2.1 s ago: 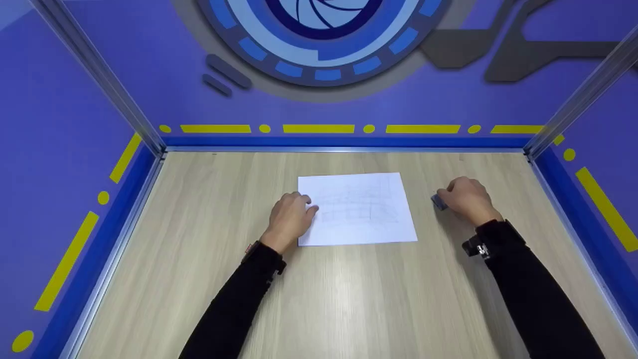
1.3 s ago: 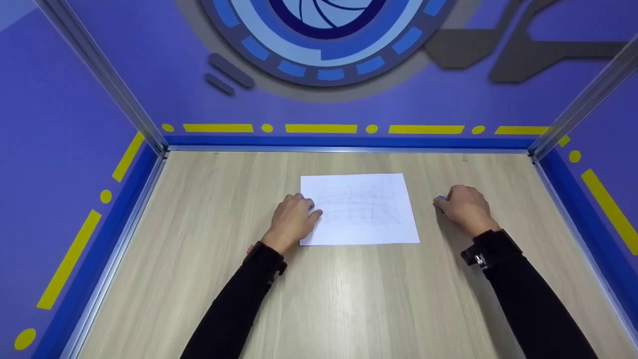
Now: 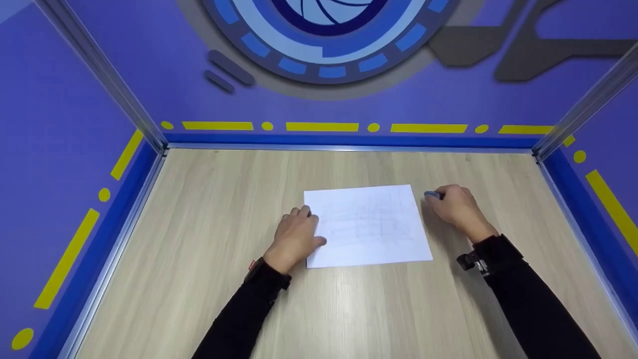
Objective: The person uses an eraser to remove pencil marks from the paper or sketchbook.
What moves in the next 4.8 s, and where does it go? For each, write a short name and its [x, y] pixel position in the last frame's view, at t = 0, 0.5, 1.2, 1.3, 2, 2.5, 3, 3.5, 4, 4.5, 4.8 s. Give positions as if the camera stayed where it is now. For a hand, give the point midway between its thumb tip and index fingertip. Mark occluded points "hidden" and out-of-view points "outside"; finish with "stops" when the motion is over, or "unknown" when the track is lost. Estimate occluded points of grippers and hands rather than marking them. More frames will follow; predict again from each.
small blue eraser: [433, 194] [389, 202] [345, 201] [340, 200] [329, 200] [326, 201] [360, 197] [385, 196] [354, 195] [330, 199] [349, 196]
right hand: [433, 204] [392, 212] [349, 213] [345, 212] [334, 214] [330, 215] [363, 210] [389, 209] [357, 209] [335, 212] [354, 211]

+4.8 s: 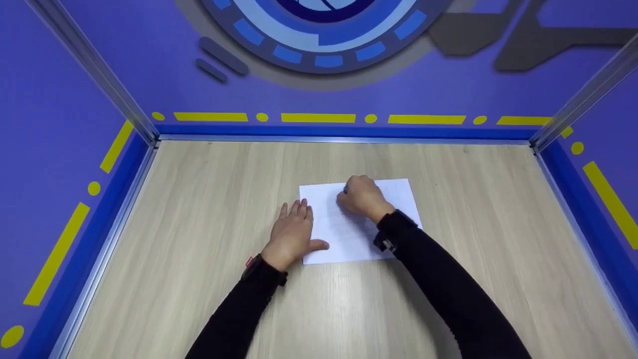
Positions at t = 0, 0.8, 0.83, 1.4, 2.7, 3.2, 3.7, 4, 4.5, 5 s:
small blue eraser: [346, 188] [406, 185] [406, 185] [364, 186] [395, 184] [406, 184] [355, 186] [324, 189] [345, 186] [393, 183]
right hand: [350, 204] [407, 199] [407, 198] [365, 200] [395, 197] [408, 197] [358, 198] [329, 202] [350, 199] [396, 196]

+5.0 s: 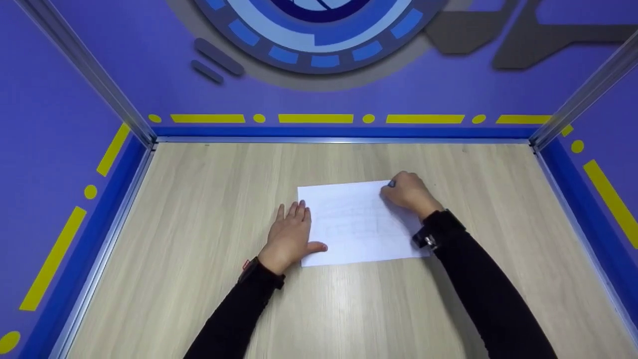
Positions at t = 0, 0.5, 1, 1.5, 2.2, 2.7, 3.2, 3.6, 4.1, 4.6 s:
small blue eraser: [392, 183] [409, 184] [373, 184] [357, 185] [404, 182] [410, 182] [391, 182] [369, 182] [386, 181] [413, 182]
right hand: [394, 197] [411, 195] [378, 196] [361, 198] [402, 196] [410, 197] [393, 195] [373, 194] [386, 196] [411, 196]

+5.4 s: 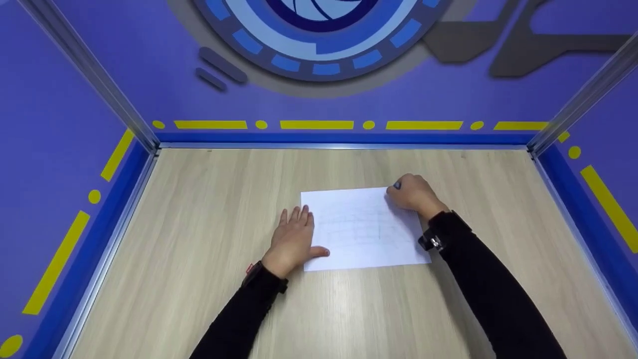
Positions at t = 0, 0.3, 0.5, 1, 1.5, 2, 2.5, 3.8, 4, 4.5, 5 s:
small blue eraser: [398, 184] [384, 184] [387, 185] [410, 185] [418, 187] [412, 184] [376, 188] [420, 186] [407, 188] [331, 197] [323, 200]
right hand: [399, 198] [387, 198] [391, 197] [407, 198] [418, 200] [412, 197] [379, 200] [419, 197] [405, 201] [335, 211] [326, 215]

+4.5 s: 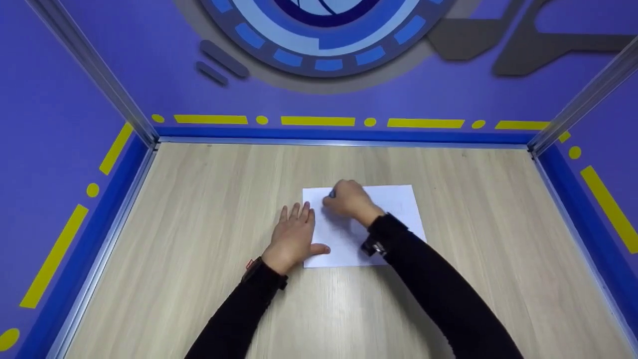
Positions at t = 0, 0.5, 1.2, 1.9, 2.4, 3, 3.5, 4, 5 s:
small blue eraser: [332, 193] [323, 197] [373, 192] [405, 193] [352, 194] [332, 197] [383, 194] [405, 194] [324, 197]
right hand: [336, 208] [327, 212] [377, 206] [406, 207] [356, 208] [335, 212] [386, 207] [406, 207] [325, 212]

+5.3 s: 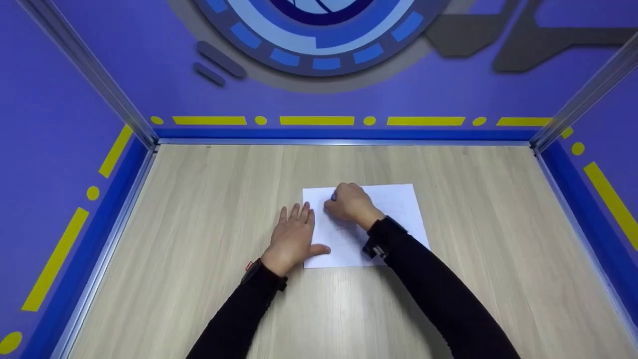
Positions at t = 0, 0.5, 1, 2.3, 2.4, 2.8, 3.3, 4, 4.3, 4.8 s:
small blue eraser: [334, 196] [383, 192] [401, 193] [338, 201] [348, 200] [394, 197] [411, 197] [322, 203] [326, 203] [375, 200]
right hand: [339, 211] [386, 206] [402, 206] [340, 215] [350, 215] [397, 210] [412, 210] [328, 216] [329, 217] [379, 213]

